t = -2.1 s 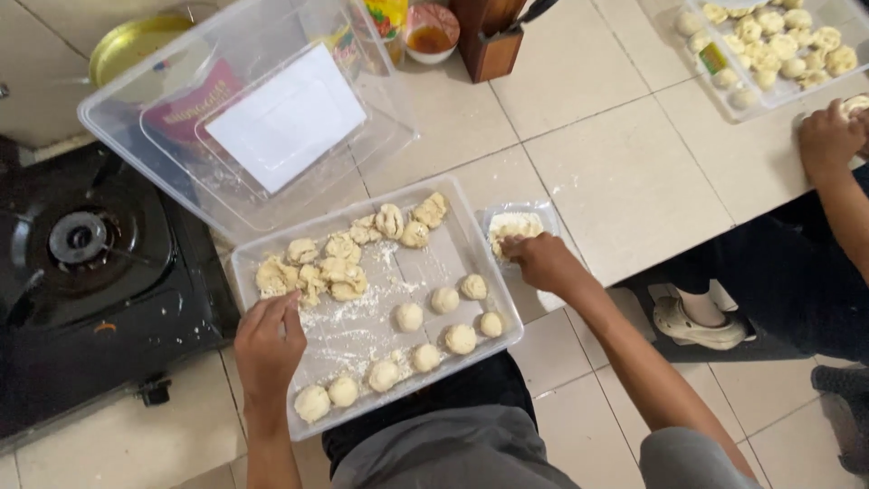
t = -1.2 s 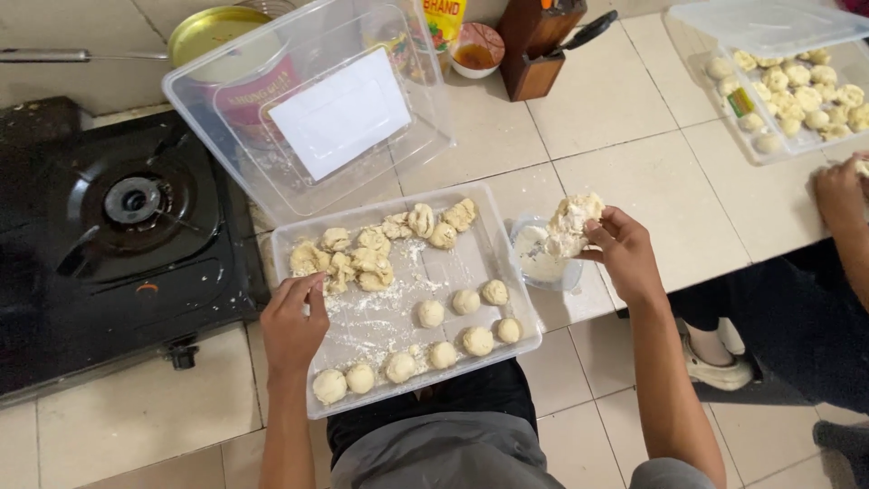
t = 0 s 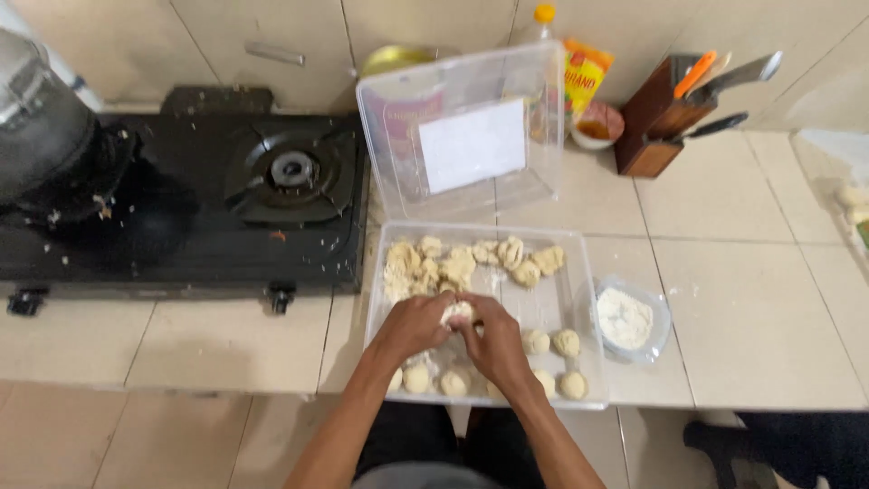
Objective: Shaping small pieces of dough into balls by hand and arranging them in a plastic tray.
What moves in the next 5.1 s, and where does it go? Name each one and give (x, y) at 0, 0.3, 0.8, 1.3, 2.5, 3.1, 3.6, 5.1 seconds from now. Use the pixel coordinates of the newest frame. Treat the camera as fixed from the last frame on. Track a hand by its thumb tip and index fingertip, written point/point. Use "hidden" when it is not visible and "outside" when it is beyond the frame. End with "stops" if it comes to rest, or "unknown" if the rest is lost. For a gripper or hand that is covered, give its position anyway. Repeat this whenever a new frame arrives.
floured piece of dough: (458, 314) (459, 296) (457, 293) (458, 292) (463, 302) (460, 317) (451, 302) (463, 316)
left hand: (453, 334)/(451, 313) (453, 300)/(454, 286) (456, 299)/(441, 272) (464, 307)/(444, 272) (465, 316)/(467, 298) (451, 305)/(448, 319) (441, 317)/(456, 283) (444, 327)/(452, 324)
right hand: (453, 318)/(458, 298) (462, 308)/(468, 282) (464, 315)/(467, 288) (463, 315)/(463, 291) (476, 301)/(480, 309) (461, 318)/(477, 324) (474, 306)/(470, 312) (457, 332)/(480, 328)

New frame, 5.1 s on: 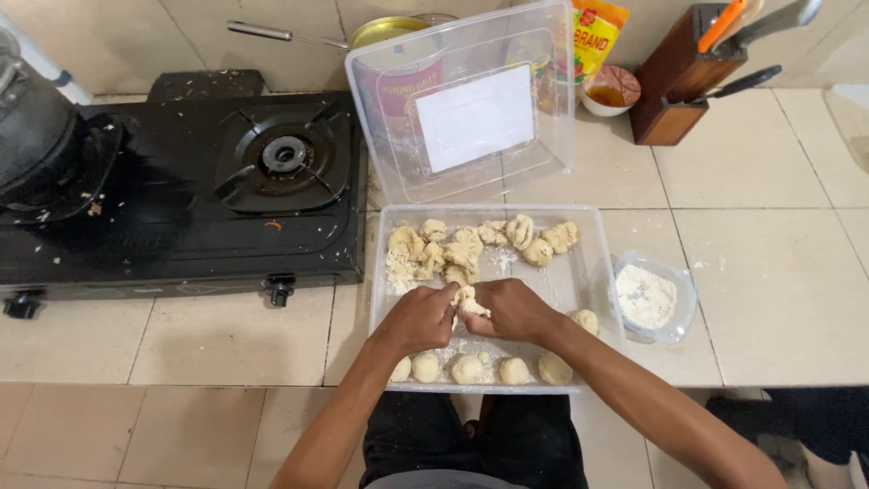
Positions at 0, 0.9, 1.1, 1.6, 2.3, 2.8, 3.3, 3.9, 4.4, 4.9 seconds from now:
floured piece of dough: (467, 302) (465, 294) (460, 286) (455, 289) (460, 281) (460, 290) (468, 287) (467, 295) (455, 299) (479, 283)
left hand: (446, 314)/(455, 311) (446, 306)/(454, 303) (456, 299)/(465, 280) (441, 288)/(457, 274) (474, 298)/(465, 259) (453, 280)/(460, 290) (464, 296)/(470, 274) (475, 306)/(477, 268) (459, 303)/(456, 303) (489, 331)/(476, 259)
right hand: (461, 318)/(486, 313) (454, 313)/(481, 301) (463, 287)/(485, 302) (462, 308)/(485, 314) (466, 267)/(479, 295) (454, 308)/(472, 293) (472, 296)/(487, 306) (476, 299)/(494, 310) (464, 296)/(486, 326) (485, 239)/(449, 261)

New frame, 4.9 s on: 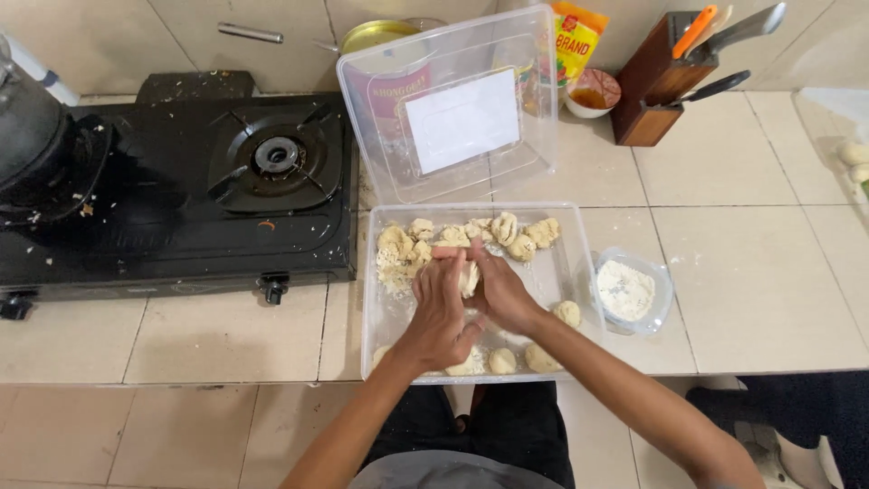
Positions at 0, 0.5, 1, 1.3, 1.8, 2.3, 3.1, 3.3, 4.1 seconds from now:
floured piece of dough: (467, 278) (462, 294) (458, 310) (455, 320) (437, 309) (441, 303) (449, 293) (446, 306) (445, 316)
left hand: (477, 324)/(464, 256) (490, 334)/(464, 266) (485, 326)/(484, 288) (478, 303)/(474, 308) (464, 281)/(462, 317) (416, 277)/(472, 278) (469, 284)/(465, 282) (467, 281)/(457, 303) (414, 274)/(459, 307)
right hand: (473, 236)/(439, 257) (468, 273)/(456, 302) (483, 263)/(452, 277) (522, 280)/(464, 267) (500, 293)/(475, 266) (465, 274)/(461, 305) (505, 290)/(461, 265) (513, 288)/(486, 260) (442, 338)/(449, 276)

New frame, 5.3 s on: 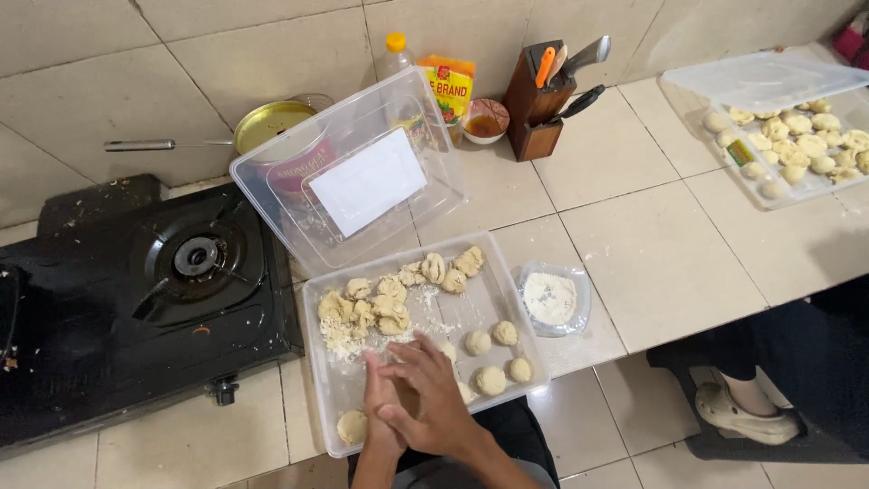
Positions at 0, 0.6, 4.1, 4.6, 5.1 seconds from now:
floured piece of dough: (405, 395) (430, 372) (407, 377) (401, 371) (397, 371)
left hand: (364, 354)/(421, 345) (419, 395)/(417, 374) unknown
right hand: (379, 411)/(379, 373) (444, 324)/(438, 356) (403, 380)/(412, 383) (402, 374)/(402, 358) (397, 378)/(400, 360)

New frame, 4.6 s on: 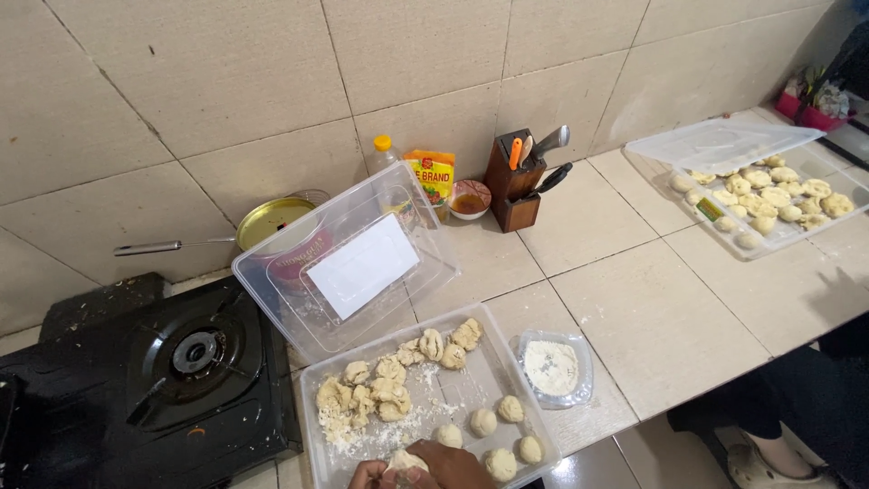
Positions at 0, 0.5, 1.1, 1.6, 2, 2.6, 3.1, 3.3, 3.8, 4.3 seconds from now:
floured piece of dough: (406, 465) (403, 464) (402, 462) (397, 469) (392, 470) outside (399, 487) (401, 488) (385, 487) (394, 486)
right hand: (407, 469)/(406, 449) (402, 474)/(404, 451) (407, 470)/(399, 452) (411, 473)/(408, 440) (409, 461)/(412, 456) (419, 421)/(411, 400) outside/(386, 460) (404, 483)/(394, 459) outside/(384, 453) (404, 488)/(397, 462)

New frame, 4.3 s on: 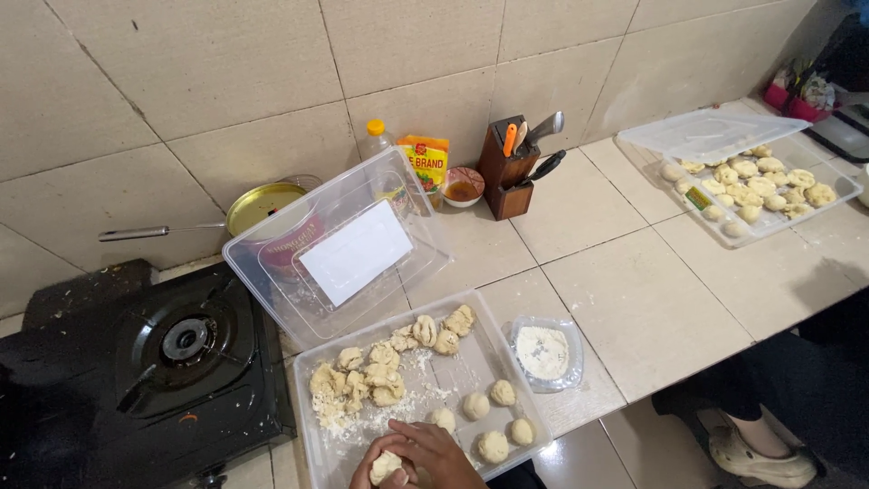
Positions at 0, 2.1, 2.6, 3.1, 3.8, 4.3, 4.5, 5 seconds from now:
floured piece of dough: (386, 469) (406, 440) (404, 446) (412, 442) (415, 432) (462, 410) (451, 415) (444, 427)
right hand: (395, 470)/(388, 445) (392, 448)/(406, 426) (401, 452)/(409, 438) (406, 454)/(413, 433) (408, 444)/(405, 414) (456, 394)/(451, 389) (446, 401)/(437, 394) (434, 412)/(424, 412)

